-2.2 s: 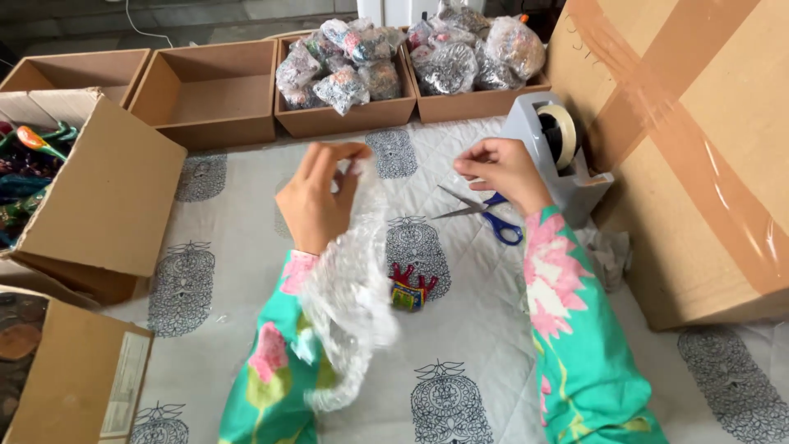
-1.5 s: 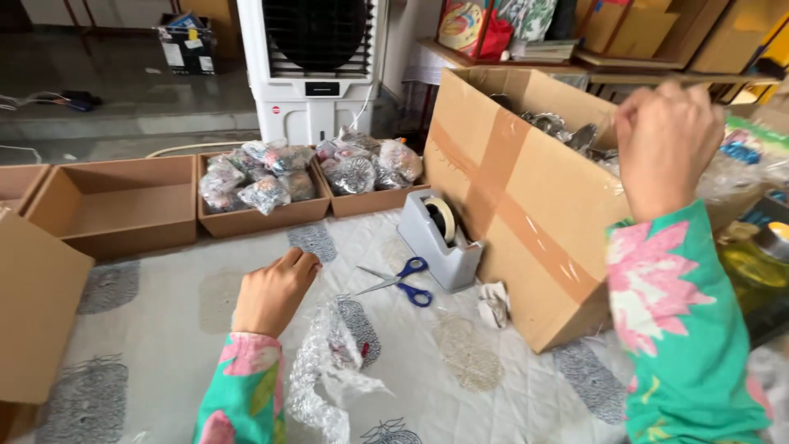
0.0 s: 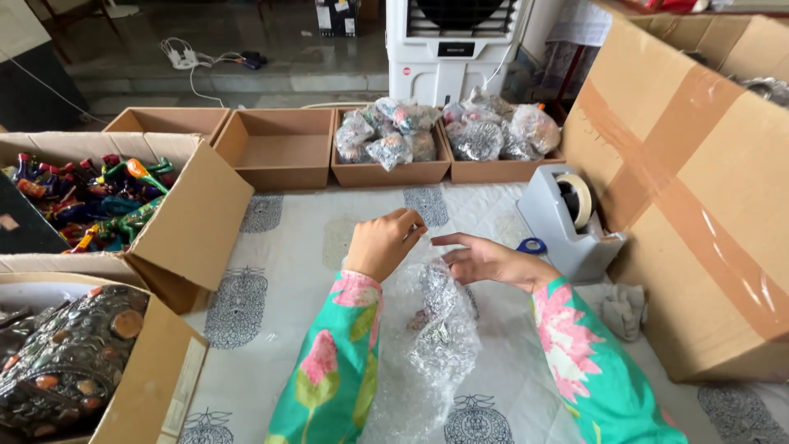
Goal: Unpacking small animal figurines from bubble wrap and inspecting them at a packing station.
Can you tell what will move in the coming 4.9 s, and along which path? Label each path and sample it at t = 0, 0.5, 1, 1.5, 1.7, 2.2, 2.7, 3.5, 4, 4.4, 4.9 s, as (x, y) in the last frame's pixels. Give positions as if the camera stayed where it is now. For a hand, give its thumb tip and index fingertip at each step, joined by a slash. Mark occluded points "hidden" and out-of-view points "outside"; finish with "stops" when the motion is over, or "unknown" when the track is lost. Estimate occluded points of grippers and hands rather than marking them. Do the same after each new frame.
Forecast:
clear bubble wrap sheet: (432, 339) (427, 330) (427, 315) (408, 319) (404, 320) (404, 325) (384, 322) (367, 355) (408, 355) (428, 381) (411, 383)
red painted elephant figurine: (432, 321) (432, 321) (432, 321) (432, 321) (432, 321) (432, 321) (432, 321) (460, 340) (607, 328) (392, 342) (413, 295)
left hand: (422, 229)/(415, 228) (404, 224)/(396, 224) (378, 235)/(370, 238) (368, 236)/(358, 243) (367, 226)/(348, 218) (378, 385)/(363, 316) (351, 412)/(345, 350) outside/(415, 437) outside/(389, 428) outside outside
right hand: (456, 271)/(435, 245) (469, 279)/(454, 258) (497, 268)/(483, 255) (463, 275)/(458, 253) (466, 267)/(462, 265) (478, 253)/(467, 250) (475, 246)/(478, 241) (472, 357)/(461, 322) (621, 343)/(616, 313) (414, 348)/(407, 320) (424, 311)/(426, 287)

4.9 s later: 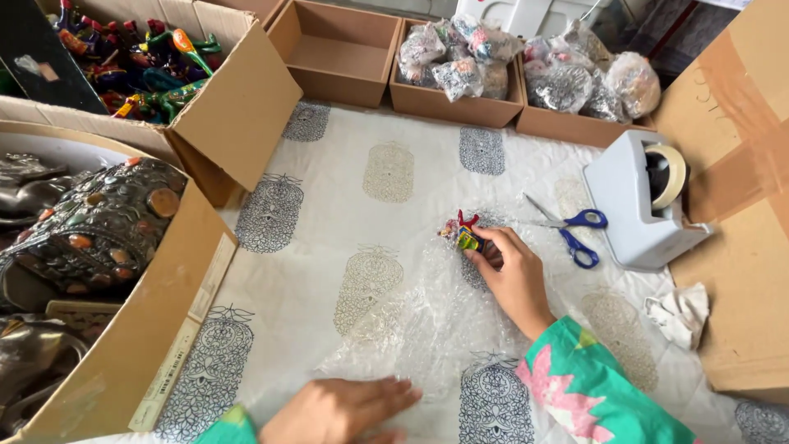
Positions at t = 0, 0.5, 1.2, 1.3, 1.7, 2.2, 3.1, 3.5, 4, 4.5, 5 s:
clear bubble wrap sheet: (438, 321) (426, 305) (433, 302) (434, 300) (432, 306) (439, 298) (429, 296) (433, 321) (437, 259) (456, 270) (448, 267)
red painted elephant figurine: (462, 234) (465, 243) (412, 217) stops
blue-handled scissors: (562, 226) (562, 226) (562, 226) (562, 226) (562, 226) (562, 226) (562, 226) (562, 226) (562, 226) (564, 227) (563, 243)
left hand: (384, 419)/(411, 389) (372, 259)/(368, 235) (293, 230)/(294, 197) (283, 234)/(287, 196) (287, 241)/(286, 222) (304, 239)/(293, 235) (372, 368)/(377, 336) (371, 275)/(359, 239) (359, 240)/(352, 172) (396, 215)/(392, 200) (426, 410)/(441, 380)
right hand: (468, 254)/(476, 230) (472, 266)/(479, 240) (528, 239)/(529, 225) (532, 238)/(533, 225) (538, 239)/(539, 229) (577, 231)/(581, 223) (615, 355)/(610, 330) (478, 308)/(468, 267) (465, 261)/(475, 206) (595, 224)/(586, 215) (581, 264)/(591, 245)

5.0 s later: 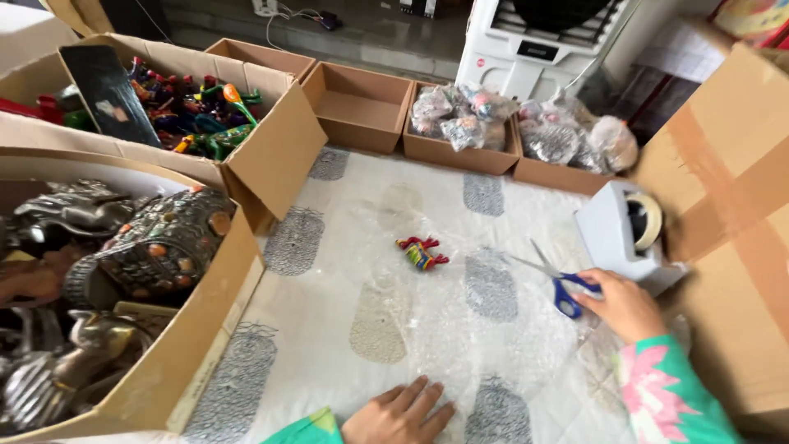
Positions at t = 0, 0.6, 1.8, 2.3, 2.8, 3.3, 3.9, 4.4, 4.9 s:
clear bubble wrap sheet: (456, 296) (456, 296) (456, 296) (456, 296) (456, 296) (452, 290) (452, 283) (453, 283) (448, 276)
blue-handled scissors: (556, 276) (572, 288) (539, 443) (491, 386) (480, 372) (461, 352) (449, 343) (439, 332) (428, 318)
left hand: (432, 430)/(446, 400) (438, 442)/(453, 419) (438, 435)/(454, 418) (444, 436)/(455, 425) (447, 432)/(459, 420) (446, 432)/(454, 425) (445, 437)/(455, 430) (447, 443)/(458, 438) outside/(462, 441)
right hand: (573, 294)/(581, 278) (577, 317)/(602, 301) outside (505, 411)/(524, 421) (490, 397)/(511, 408) (469, 378)/(497, 388) (457, 365)/(484, 378) (445, 354)/(475, 366) (432, 337)/(463, 351)

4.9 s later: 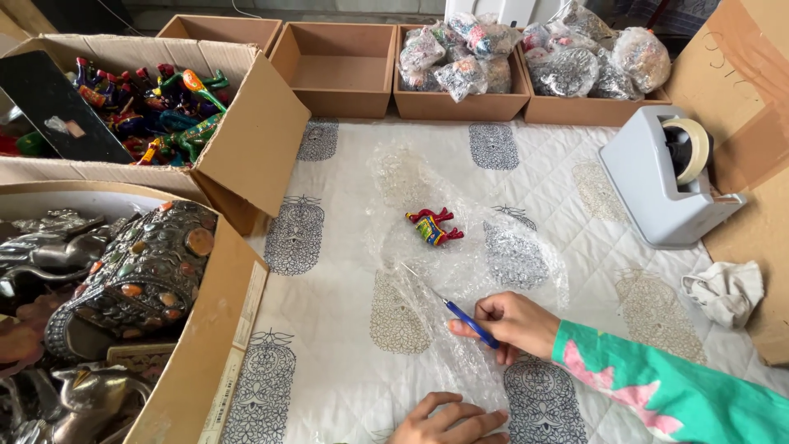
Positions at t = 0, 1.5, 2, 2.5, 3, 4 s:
clear bubble wrap sheet: (466, 253) (466, 243) (462, 241) (466, 239) (463, 234) (451, 232)
blue-handled scissors: (449, 305) (434, 276) (418, 270) (425, 269) (428, 274) (408, 260)
left hand: (488, 443)/(502, 436) outside/(503, 441) outside/(500, 437) (404, 315)/(385, 271) (375, 246)/(344, 217) (374, 246)/(338, 221)
right hand: (456, 328)/(493, 338) (436, 297)/(472, 309) (425, 293)/(463, 300) (430, 292)/(465, 300) (435, 295)/(463, 305) (419, 281)/(451, 281)

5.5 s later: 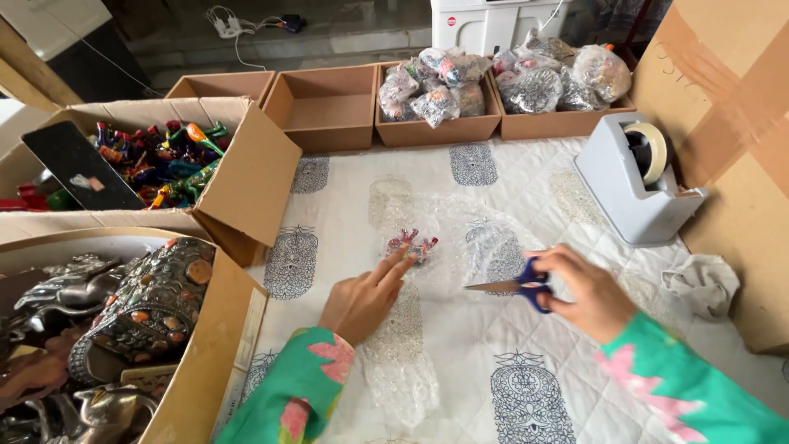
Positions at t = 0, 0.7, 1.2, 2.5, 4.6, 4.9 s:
clear bubble wrap sheet: (450, 253) (404, 289) stops
blue-handled scissors: (518, 286) (582, 257) (620, 239) (575, 269) stops
narrow bubble wrap offcut: (401, 376) (401, 376) (401, 376) (479, 409) hidden hidden
left hand: (397, 278)/(403, 253) (331, 257)/(322, 242) (341, 259)/(335, 248) (475, 398)/(480, 368) (484, 338)/(467, 312) (385, 273)/(373, 287)
right hand: (540, 298)/(541, 272) (593, 288)/(591, 270) (632, 265)/(644, 250) (575, 284)/(575, 268) unknown

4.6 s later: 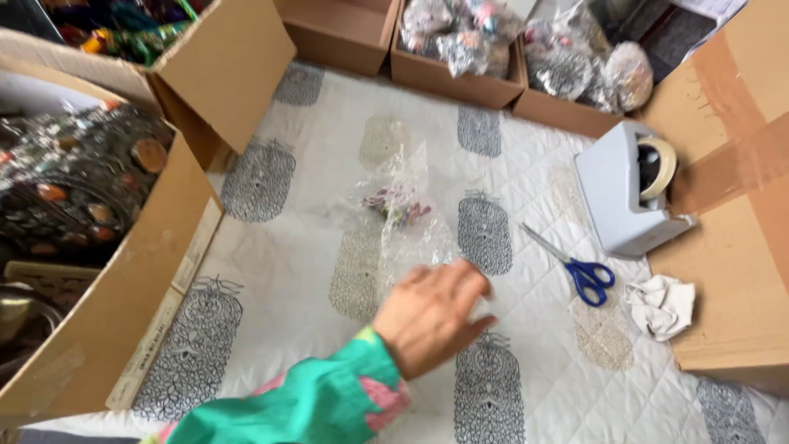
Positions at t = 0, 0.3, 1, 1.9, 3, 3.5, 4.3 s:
clear bubble wrap sheet: (407, 234) (407, 234) (424, 195) (442, 211) (441, 223) (432, 225) (432, 225)
red painted elephant figurine: (394, 207) (394, 207) (392, 166) (396, 162) (399, 157) (399, 157) (361, 125)
left hand: (488, 316)/(478, 286) (381, 221)/(361, 232) (392, 163)/(369, 145) (400, 187)/(389, 135) (419, 254)/(413, 184) (397, 230)/(392, 190) (374, 143)/(347, 114)

